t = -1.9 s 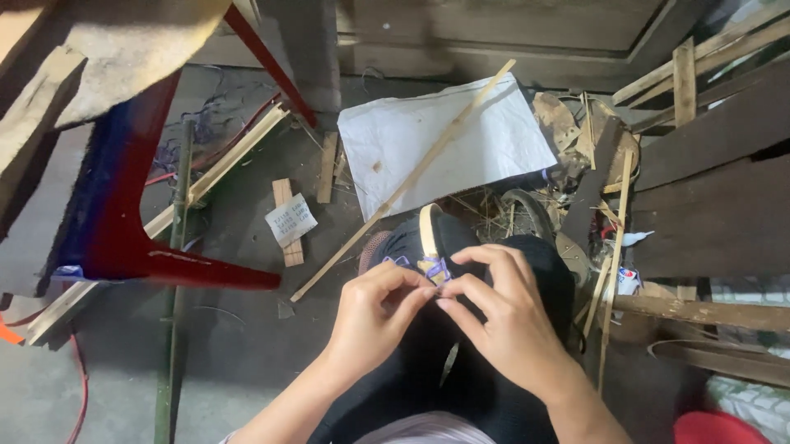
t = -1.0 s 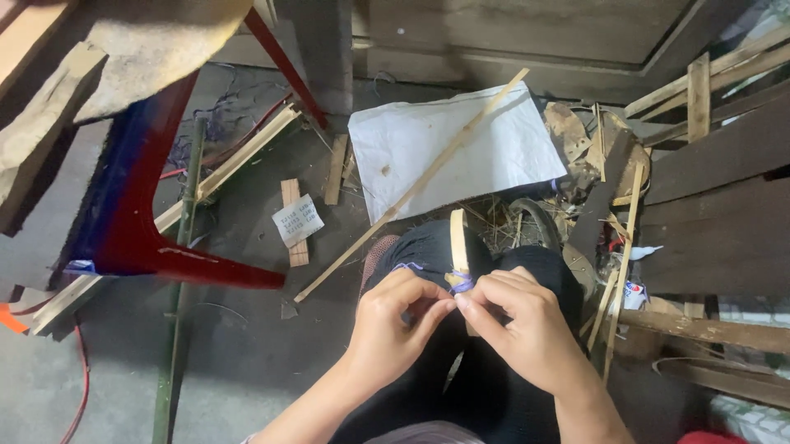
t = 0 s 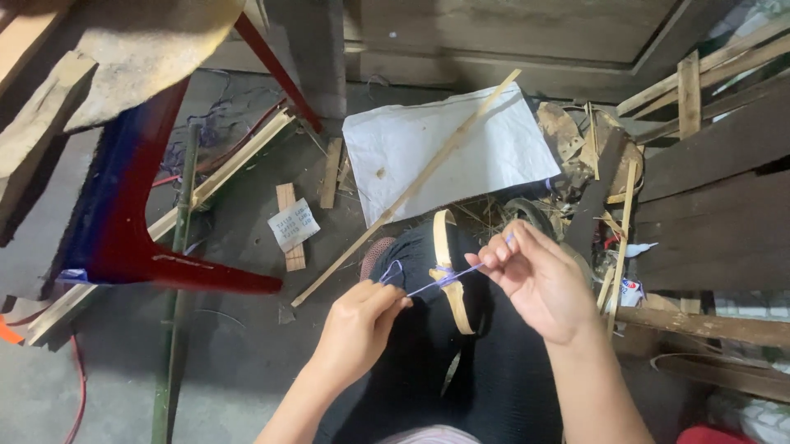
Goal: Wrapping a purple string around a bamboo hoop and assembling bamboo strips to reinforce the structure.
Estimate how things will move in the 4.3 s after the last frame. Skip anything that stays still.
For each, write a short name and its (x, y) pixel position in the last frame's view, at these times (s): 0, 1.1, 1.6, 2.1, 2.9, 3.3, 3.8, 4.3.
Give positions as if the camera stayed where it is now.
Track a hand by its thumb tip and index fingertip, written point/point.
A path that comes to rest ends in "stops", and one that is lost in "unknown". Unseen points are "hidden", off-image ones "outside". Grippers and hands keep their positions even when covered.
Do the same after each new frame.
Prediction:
bamboo hoop: (448, 271) (446, 269) (433, 272) (438, 271) (434, 274) (434, 271) (432, 270) (437, 274)
purple string: (446, 280) (442, 276) (428, 278) (434, 277) (427, 283) (428, 279) (422, 278) (413, 271)
left hand: (398, 305)/(400, 306) (366, 231)/(358, 281) (349, 235)/(346, 284) (349, 249)/(358, 284) (364, 232)/(354, 272) (360, 272)/(371, 286) (388, 278)/(397, 269) (372, 261)/(402, 270)
right hand: (521, 225)/(518, 247) (483, 211)/(507, 235) (484, 223)/(491, 258) (484, 268)/(516, 256) (449, 265)/(447, 275) (447, 268)/(440, 269) (447, 281)/(447, 272) (447, 287)/(436, 277)

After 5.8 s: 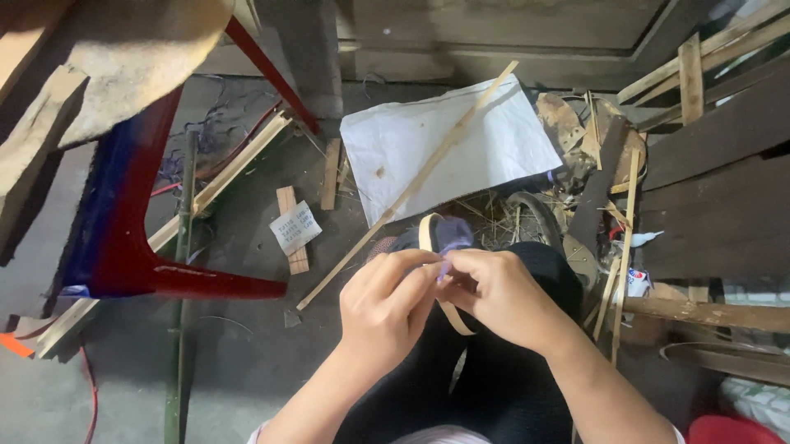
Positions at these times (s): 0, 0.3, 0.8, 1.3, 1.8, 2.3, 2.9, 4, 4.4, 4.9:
purple string: (443, 264) (435, 269) (447, 268) (444, 277) (444, 280) (451, 276) (442, 288) (446, 272) stops
left hand: (436, 277)/(440, 264) (419, 283)/(440, 253) (428, 292)/(427, 260) (426, 292)/(426, 284) (426, 293)/(426, 287) (432, 300)/(432, 296) (407, 303)/(402, 300) (407, 262)/(410, 297) (403, 262)/(403, 296) (381, 282)/(394, 283)
right hand: (441, 296)/(445, 286) (439, 300)/(436, 282) (439, 278)/(429, 277) (446, 299)/(459, 238) (470, 290)/(504, 220) (450, 306)/(449, 292) (574, 236)/(578, 269) (548, 179)/(575, 225) (546, 184)/(573, 224) (493, 398)/(506, 415)

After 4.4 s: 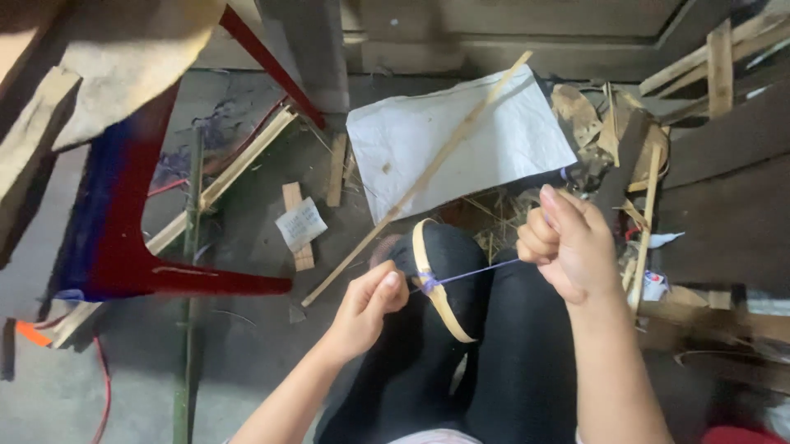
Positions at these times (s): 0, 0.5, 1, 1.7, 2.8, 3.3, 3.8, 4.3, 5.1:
bamboo hoop: (436, 281) (423, 274) (400, 258) (400, 260) (416, 260) (427, 269) (418, 267) (410, 261) (423, 264)
purple string: (434, 282) (430, 282) (392, 266) (387, 271) (409, 268) (420, 278) (413, 275) (405, 271) (418, 274)
black-handled scissors: hidden hidden (570, 321) (570, 321) (570, 321) (570, 321) (570, 321) (577, 329) (600, 353)
long dark saw with curved handle: (542, 231) (542, 231) (542, 231) (582, 314) hidden hidden hidden hidden hidden
left hand: (395, 270)/(394, 305) (370, 290)/(385, 290) (400, 304)/(373, 269) (390, 311)/(381, 295) (408, 308)/(387, 275) (421, 313)/(411, 309) (425, 316)/(423, 298) (417, 315)/(413, 303) (412, 308)/(409, 304)
right hand: (545, 189)/(573, 232) (479, 421)/(494, 437) (547, 343)/(540, 332) (580, 358)/(595, 347) (556, 357)/(570, 348) (554, 357)/(562, 350) (559, 362)/(566, 349) (566, 352)/(589, 334) (592, 364)/(596, 383)

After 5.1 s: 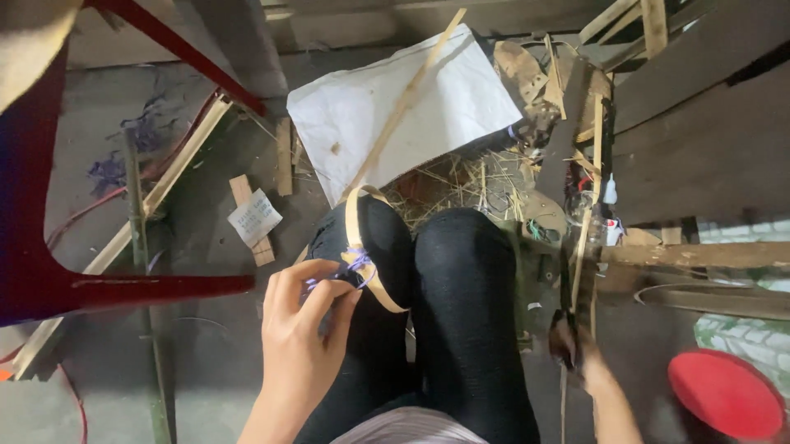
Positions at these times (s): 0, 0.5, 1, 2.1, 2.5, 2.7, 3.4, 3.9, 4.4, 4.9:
bamboo hoop: (369, 249) (373, 253) (371, 258) (362, 256) (367, 265) (366, 265) (380, 257) stops
purple string: (355, 261) (360, 267) (353, 275) (336, 298) (334, 305) (333, 305) (414, 383) (260, 296) (245, 251) (415, 255)
black-handled scissors: (567, 314) (599, 313) (471, 373) (384, 357) (381, 345) (372, 342) (385, 313) (611, 277) hidden hidden
left hand: (352, 297)/(348, 294) (358, 305)/(348, 300) (338, 309)/(343, 314) (321, 347)/(319, 334) (319, 355)/(315, 346) (321, 353)/(316, 347) (391, 407)/(383, 412) (257, 328)/(249, 335) (257, 274)/(271, 265) (380, 293)/(353, 279)
right hand: (564, 325)/(568, 343) (649, 336)/(568, 334) (538, 393)/(482, 421) (459, 365)/(409, 407) (449, 338)/(392, 389) (441, 335)/(383, 391) (457, 311)/(400, 364) (656, 299)/(566, 300) (534, 328)/(547, 325) (555, 302)/(560, 290)

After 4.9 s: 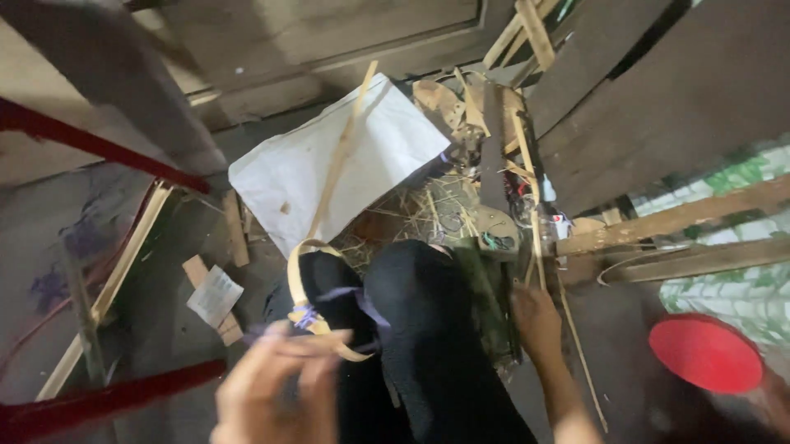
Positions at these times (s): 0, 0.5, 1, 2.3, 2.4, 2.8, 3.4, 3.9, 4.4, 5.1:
bamboo hoop: (321, 300) (321, 300) (321, 300) (386, 157) (370, 155) (357, 164) (374, 201) (367, 217) (366, 195) (376, 187)
purple string: (346, 302) (536, 361) hidden hidden hidden hidden hidden hidden hidden hidden
left hand: (318, 348)/(285, 342) (533, 372)/(534, 319) (440, 437)/(417, 371) (235, 203)/(241, 174) (271, 187)/(282, 168) (274, 181)/(289, 177) (358, 185)/(357, 218) (348, 185)/(341, 225) (308, 166)/(310, 205) (301, 170)/(303, 206)
right hand: (516, 303)/(518, 290) (536, 373)/(515, 354) (606, 303)/(624, 282) (446, 158)/(428, 160) (423, 156)/(411, 159) (411, 149)/(401, 149) (379, 157)/(395, 184) (359, 180)/(370, 215) (384, 136)/(373, 141) (419, 138)/(413, 154)

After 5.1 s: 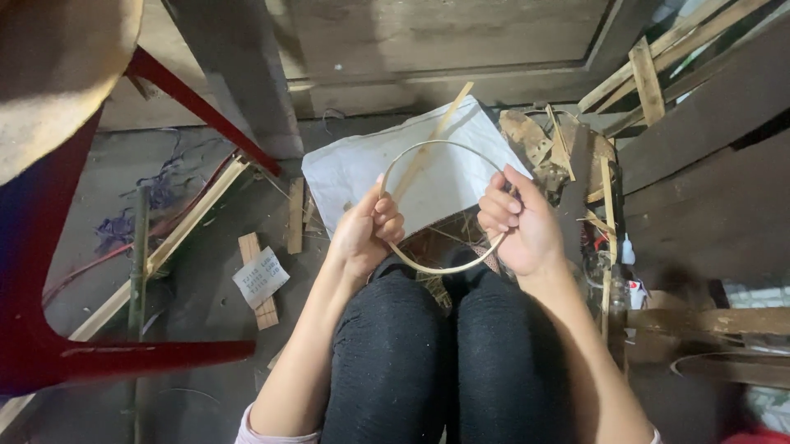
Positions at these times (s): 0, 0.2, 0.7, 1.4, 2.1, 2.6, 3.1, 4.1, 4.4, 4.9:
bamboo hoop: (446, 206) (451, 209) (447, 235) (451, 245) (454, 237) (453, 220) (458, 230) (455, 164) (458, 181) (429, 169)
left hand: (379, 174)/(373, 211) (384, 177)/(377, 213) (443, 192)/(423, 194) (439, 193)/(425, 209) (439, 187)/(427, 224) (452, 180)/(435, 221) (460, 190)/(449, 233) (375, 154)/(380, 185) (367, 160)/(400, 183) (384, 164)/(396, 180)
right hand: (510, 166)/(501, 182) (519, 171)/(512, 185) (479, 206)/(458, 220) (477, 201)/(453, 215) (459, 199)/(459, 230) (461, 175)/(471, 214) (467, 180)/(471, 227) (529, 153)/(526, 141) (549, 156)/(518, 175) (540, 151)/(549, 140)

